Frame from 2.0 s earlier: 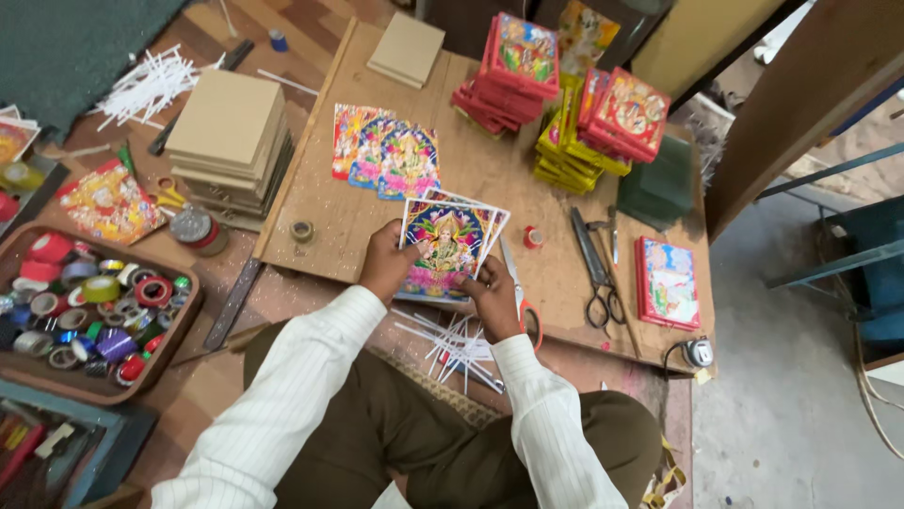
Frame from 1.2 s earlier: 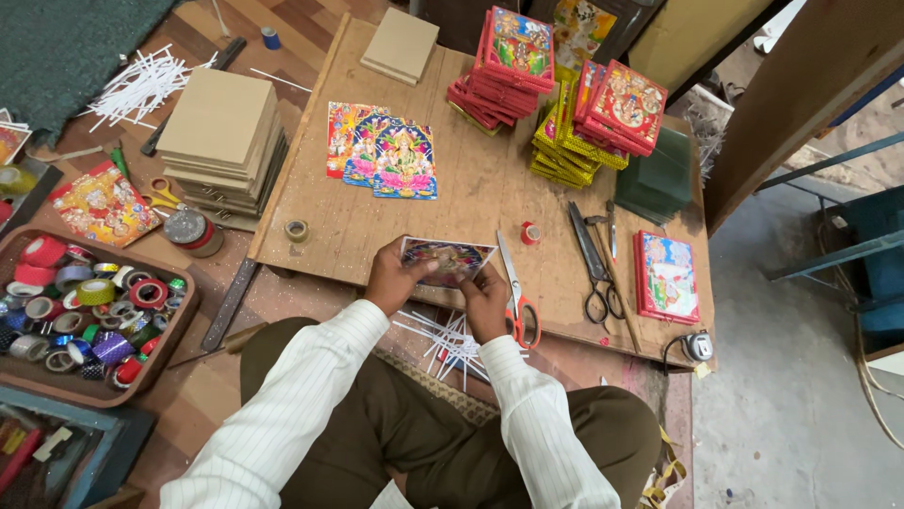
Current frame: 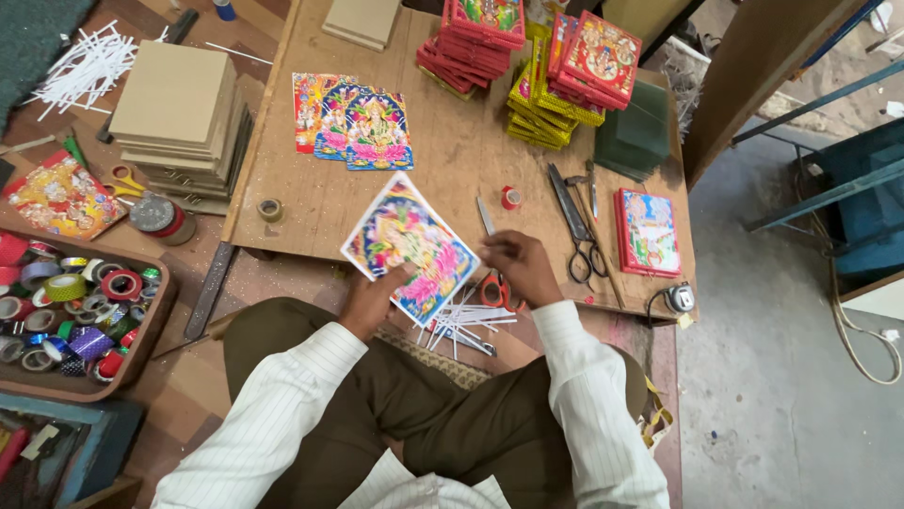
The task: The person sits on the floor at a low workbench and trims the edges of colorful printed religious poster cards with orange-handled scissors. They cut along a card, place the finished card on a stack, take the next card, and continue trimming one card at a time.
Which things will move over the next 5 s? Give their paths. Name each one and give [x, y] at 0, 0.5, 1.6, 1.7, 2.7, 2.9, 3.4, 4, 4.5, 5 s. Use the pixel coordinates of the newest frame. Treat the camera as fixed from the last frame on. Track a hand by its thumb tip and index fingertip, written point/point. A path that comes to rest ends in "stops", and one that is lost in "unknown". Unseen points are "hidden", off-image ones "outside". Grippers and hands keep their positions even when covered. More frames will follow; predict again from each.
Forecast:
bunch of blue goddess poster cards: [410, 249] [383, 213] [395, 216] [395, 216] [400, 219] [411, 226] [411, 233] [418, 241] [415, 242] [425, 261]
orange-handled scissors: [494, 266] [497, 263] [454, 316] [453, 316] [451, 321] [453, 313] [454, 313] [458, 314] [459, 315] [508, 271]
left hand: [410, 267]/[413, 266] [390, 230]/[400, 227] [404, 232]/[410, 218] [404, 233]/[408, 219] [408, 237]/[406, 224] [413, 244]/[416, 233] [416, 251]/[423, 243] [420, 260]/[430, 252] [418, 260]/[424, 250] [417, 275]/[425, 261]
right hand: [483, 260]/[484, 250] [495, 282]/[512, 273] [452, 361]/[442, 327] [451, 361]/[442, 327] [442, 362]/[443, 329] [452, 350]/[446, 321] [449, 345]/[449, 317] [452, 337]/[452, 310] [449, 339]/[454, 309] [486, 294]/[497, 270]

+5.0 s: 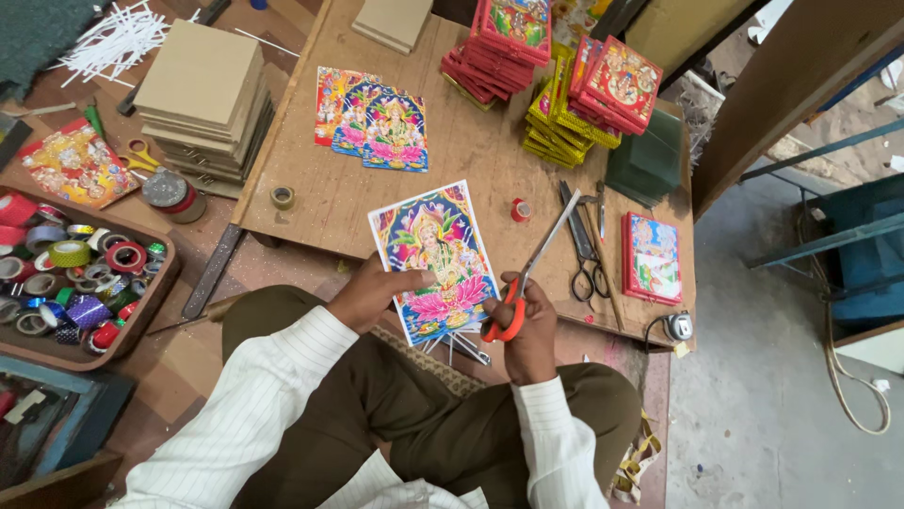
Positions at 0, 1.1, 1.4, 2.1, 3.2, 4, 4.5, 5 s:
bunch of blue goddess poster cards: [434, 262] [423, 227] [423, 230] [427, 234] [437, 248] [444, 261] [440, 261] [444, 268]
orange-handled scissors: [525, 274] [470, 343] [469, 344] [468, 344] [472, 340] [472, 344] [469, 344] [474, 350]
left hand: [425, 274]/[434, 262] [414, 242]/[421, 237] [412, 245]/[420, 240] [414, 249]/[421, 244] [424, 263]/[429, 260] [430, 272]/[436, 269] [427, 271]/[433, 273] [429, 278]/[435, 276]
right hand: [491, 301]/[504, 278] [451, 388]/[452, 357] [449, 387]/[451, 356] [446, 386]/[451, 355] [447, 371]/[455, 351] [447, 363]/[455, 347] [441, 354]/[449, 336] [449, 349]/[454, 325]

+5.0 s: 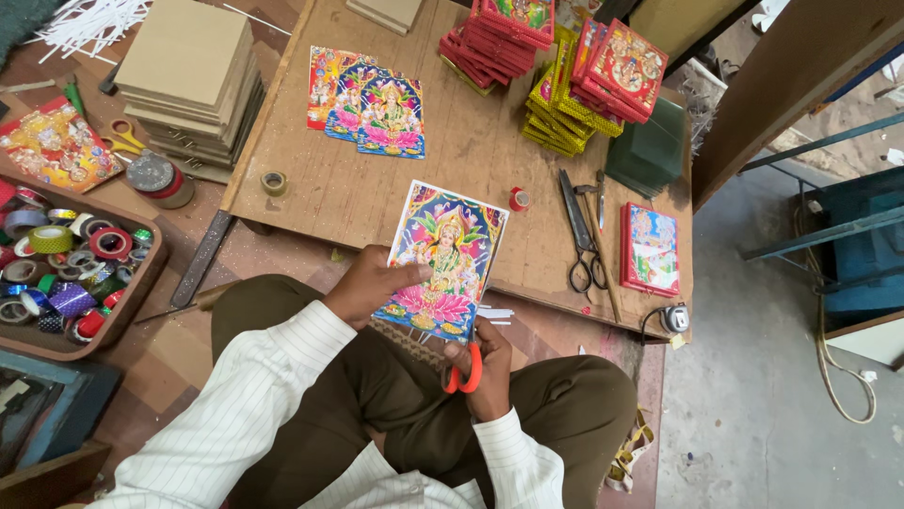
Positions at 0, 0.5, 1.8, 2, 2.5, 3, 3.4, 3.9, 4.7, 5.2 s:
bunch of blue goddess poster cards: [442, 260] [441, 259] [441, 269] [455, 229] [415, 214] [405, 205] [409, 210] [409, 213] [413, 212] [421, 225]
orange-handled scissors: [472, 344] [469, 344] [546, 265] [550, 265] [511, 281] [461, 323] [460, 321] [459, 320] [461, 326] [464, 316]
left hand: [426, 271]/[433, 268] [427, 271]/[435, 268] [394, 258]/[404, 256] [398, 272]/[423, 255] [411, 238]/[424, 230] [403, 228]/[419, 225] [406, 233]/[422, 230] [406, 236]/[422, 234] [411, 236]/[430, 236] [416, 250]/[431, 250]
right hand: [446, 342]/[451, 318] [438, 333]/[448, 313] [502, 288]/[524, 264] [503, 274]/[527, 261] [470, 305]/[485, 287] [435, 366]/[442, 340] [432, 360]/[442, 336] [431, 358]/[440, 335] [428, 355]/[442, 334] [437, 340]/[448, 322]

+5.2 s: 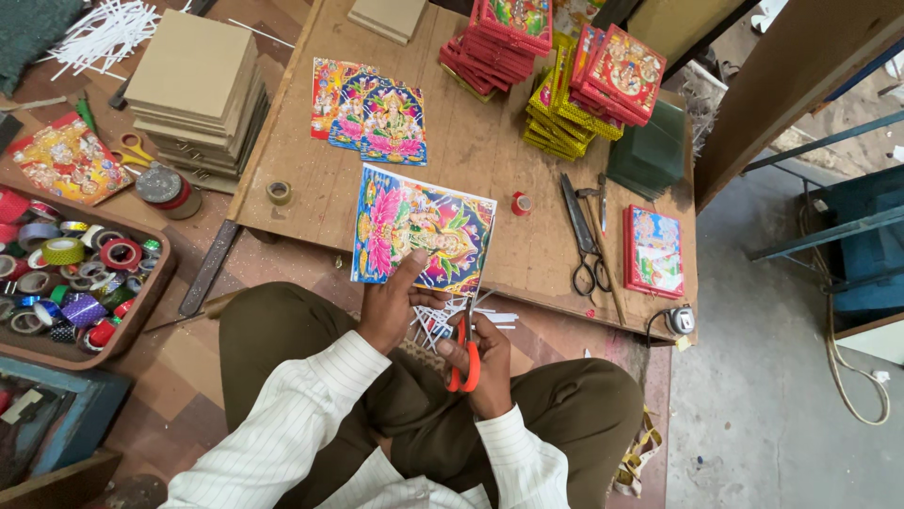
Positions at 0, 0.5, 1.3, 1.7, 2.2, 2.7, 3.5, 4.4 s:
bunch of blue goddess poster cards: [422, 229] [424, 230] [430, 240] [432, 257] [425, 253] [410, 214] [418, 224] [434, 244]
orange-handled scissors: [468, 320] [468, 319] [467, 322] [534, 273] [516, 288] [460, 352] [462, 343] [466, 339]
left hand: [418, 254]/[434, 254] [419, 254]/[435, 258] [423, 263]/[437, 264] [419, 277]/[431, 284] [413, 257]/[425, 254] [392, 222]/[405, 226] [400, 230]/[413, 233] [414, 247]/[426, 249]
right hand: [440, 343]/[451, 326] [436, 341]/[450, 326] [440, 329]/[451, 311] [496, 298]/[505, 280] [468, 302]/[490, 290] [442, 397]/[445, 360] [436, 384]/[446, 358] [439, 373]/[450, 349]

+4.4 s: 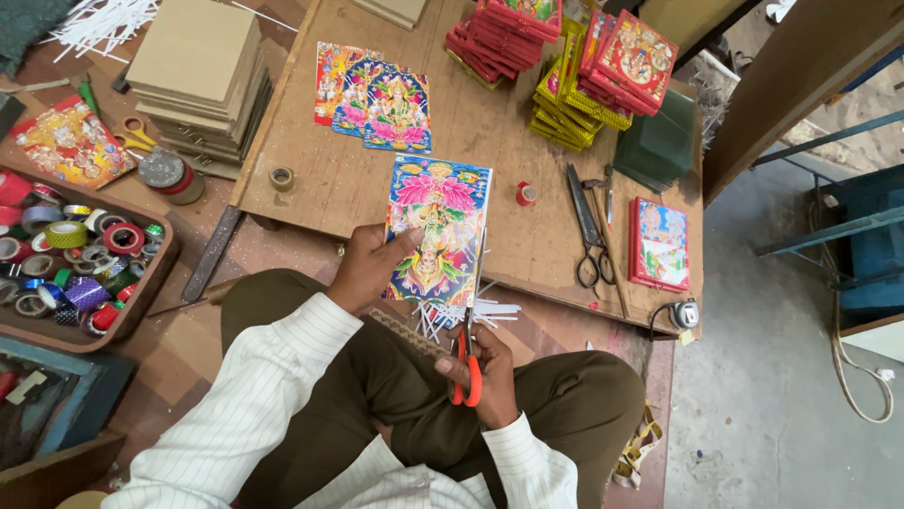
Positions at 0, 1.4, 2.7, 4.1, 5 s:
bunch of blue goddess poster cards: [436, 232] [447, 251] [451, 262] [434, 249] [422, 117]
orange-handled scissors: [468, 328] [469, 330] [475, 332] [500, 247] [500, 247]
left hand: [417, 235]/[428, 237] [426, 253]/[434, 265] [434, 264]/[443, 272] [385, 249]/[370, 232] outside
right hand: [440, 362]/[451, 338] [443, 337]/[452, 317] [446, 324]/[457, 307] [451, 222]/[452, 210] [414, 133]/[406, 129]

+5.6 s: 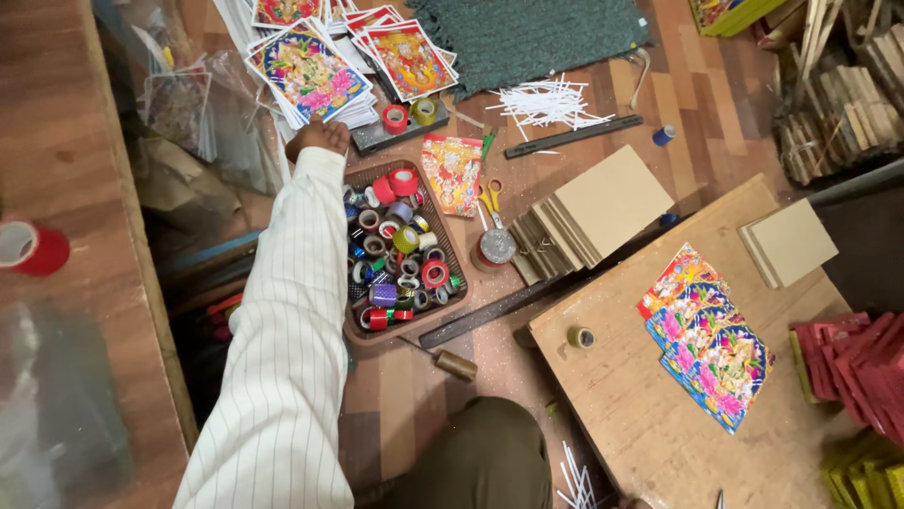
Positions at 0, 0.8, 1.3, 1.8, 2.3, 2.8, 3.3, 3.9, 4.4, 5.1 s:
orange-handled scissors: [718, 500] [718, 500] [718, 500] [718, 500] [718, 500] [718, 500] [718, 500] outside outside outside
bunch of blue goddess poster cards: [308, 71] [342, 79] [653, 351] outside outside outside outside [654, 499] [684, 483] [721, 500]
left hand: [314, 88]/[327, 95] [343, 96]/[343, 105] [585, 324]/[585, 330] outside/[728, 505] outside/[720, 503] outside/[725, 499] outside outside/[636, 505] [675, 508]/[667, 483] outside/[705, 496]
right hand: [634, 448]/[622, 442] [632, 496]/[623, 482] outside/[678, 502] outside outside outside outside outside outside outside

